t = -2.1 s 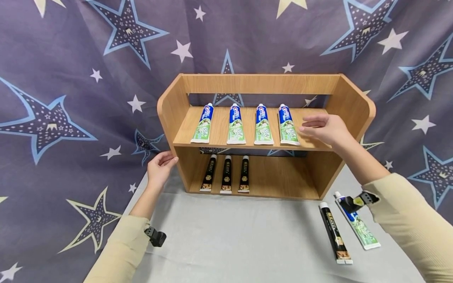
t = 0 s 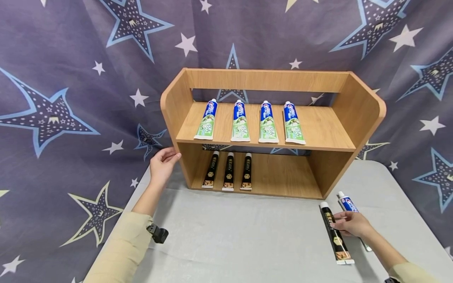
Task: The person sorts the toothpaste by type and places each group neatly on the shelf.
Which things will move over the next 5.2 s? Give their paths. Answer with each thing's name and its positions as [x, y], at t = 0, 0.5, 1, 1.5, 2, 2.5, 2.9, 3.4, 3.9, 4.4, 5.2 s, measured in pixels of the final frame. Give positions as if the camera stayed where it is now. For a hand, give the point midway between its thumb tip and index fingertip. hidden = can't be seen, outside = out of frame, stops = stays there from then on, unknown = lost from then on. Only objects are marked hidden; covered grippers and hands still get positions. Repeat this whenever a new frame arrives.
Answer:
black toothpaste tube: [335, 233] [329, 231] [326, 227] [310, 216] [295, 205] [284, 196] [281, 188] [274, 180] [269, 174] stops
right hand: [325, 221] [320, 223] [317, 216] [301, 208] [287, 200] [276, 190] [273, 183] [266, 174] [264, 170] stops

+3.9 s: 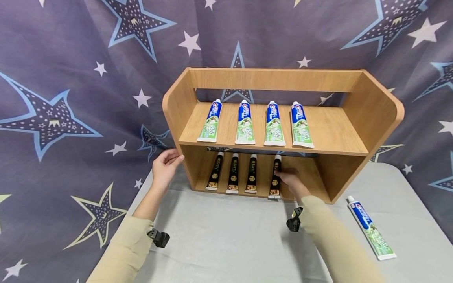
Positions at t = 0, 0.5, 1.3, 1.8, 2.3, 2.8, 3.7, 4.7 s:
right hand: [269, 172] [266, 170] [267, 173] [286, 189] [308, 204] [333, 209] [360, 214] [353, 220]

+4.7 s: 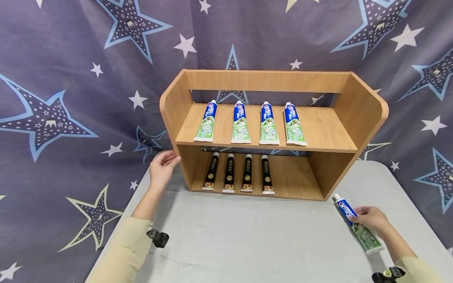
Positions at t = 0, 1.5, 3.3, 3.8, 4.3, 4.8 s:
blue and green toothpaste tube: [357, 224] [352, 227] [383, 201] [362, 165] [346, 143] [336, 136]
right hand: [345, 215] [343, 209] [346, 165] [327, 143] [323, 128] [320, 120]

